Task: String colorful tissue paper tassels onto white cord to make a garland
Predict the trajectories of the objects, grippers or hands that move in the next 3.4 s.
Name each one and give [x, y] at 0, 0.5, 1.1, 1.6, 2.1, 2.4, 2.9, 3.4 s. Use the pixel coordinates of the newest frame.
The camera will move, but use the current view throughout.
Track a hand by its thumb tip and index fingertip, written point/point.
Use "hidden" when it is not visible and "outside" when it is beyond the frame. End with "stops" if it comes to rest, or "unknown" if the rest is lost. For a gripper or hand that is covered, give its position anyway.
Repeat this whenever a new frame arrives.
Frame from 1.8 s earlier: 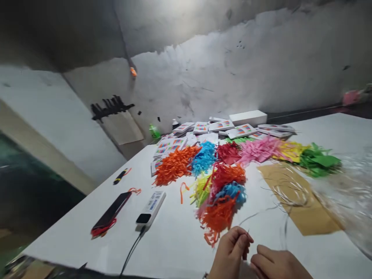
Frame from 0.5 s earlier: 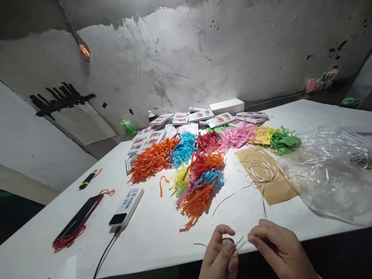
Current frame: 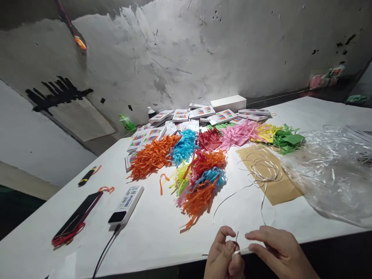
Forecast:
white cord: [263, 175] [262, 173] [261, 173] [260, 172] [262, 172] [268, 172] [265, 159] [267, 160]
thin metal needle: [237, 239] [245, 245] [251, 257] [255, 236] [258, 218] [252, 207] hidden hidden
left hand: [231, 242]/[233, 239] [236, 244]/[239, 243] [241, 257]/[245, 256] [233, 251]/[238, 249] unknown
right hand: [252, 246]/[248, 246] [258, 240]/[254, 250] [254, 238]/[256, 250] [244, 241]/[243, 249] [260, 210]/[266, 221] [258, 197]/[260, 208] [265, 163]/[266, 174] [364, 97]/[370, 101]

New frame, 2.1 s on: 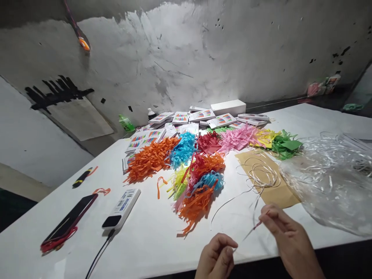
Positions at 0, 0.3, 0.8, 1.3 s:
white cord: [261, 178] [267, 178] [264, 165] [266, 166]
thin metal needle: [256, 226] [251, 213] hidden hidden
right hand: [259, 217]/[265, 228] [257, 204]/[259, 215] [264, 170]/[265, 180] [359, 108]/[365, 112]

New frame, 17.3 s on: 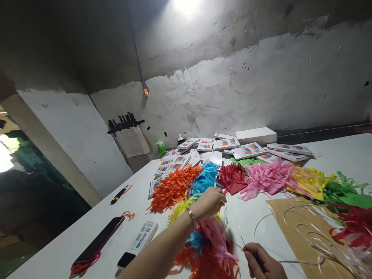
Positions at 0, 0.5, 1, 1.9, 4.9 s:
white cord: hidden hidden [316, 244] [314, 245] [325, 263]
red tissue paper tassel: [355, 229] [355, 229] [355, 229] [355, 229] outside
yellow tissue paper tassel: [184, 208] [186, 203] [195, 208] [233, 219] [195, 207]
left hand: [226, 205]/[226, 208] [222, 202]/[221, 199] [223, 208]/[223, 212] [213, 219]/[215, 221] outside

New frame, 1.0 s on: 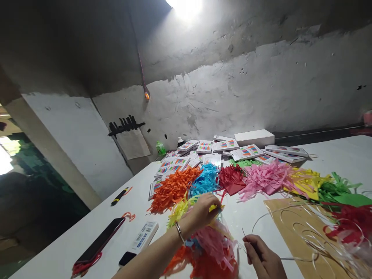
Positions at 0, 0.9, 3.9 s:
white cord: [308, 239] [306, 240] [315, 255]
red tissue paper tassel: [352, 225] [352, 225] [258, 275]
yellow tissue paper tassel: [195, 206] [230, 217] [195, 205]
left hand: [221, 207]/[221, 211] [211, 217]/[214, 219] outside
right hand: [247, 243]/[243, 245] [261, 234]/[258, 232] outside

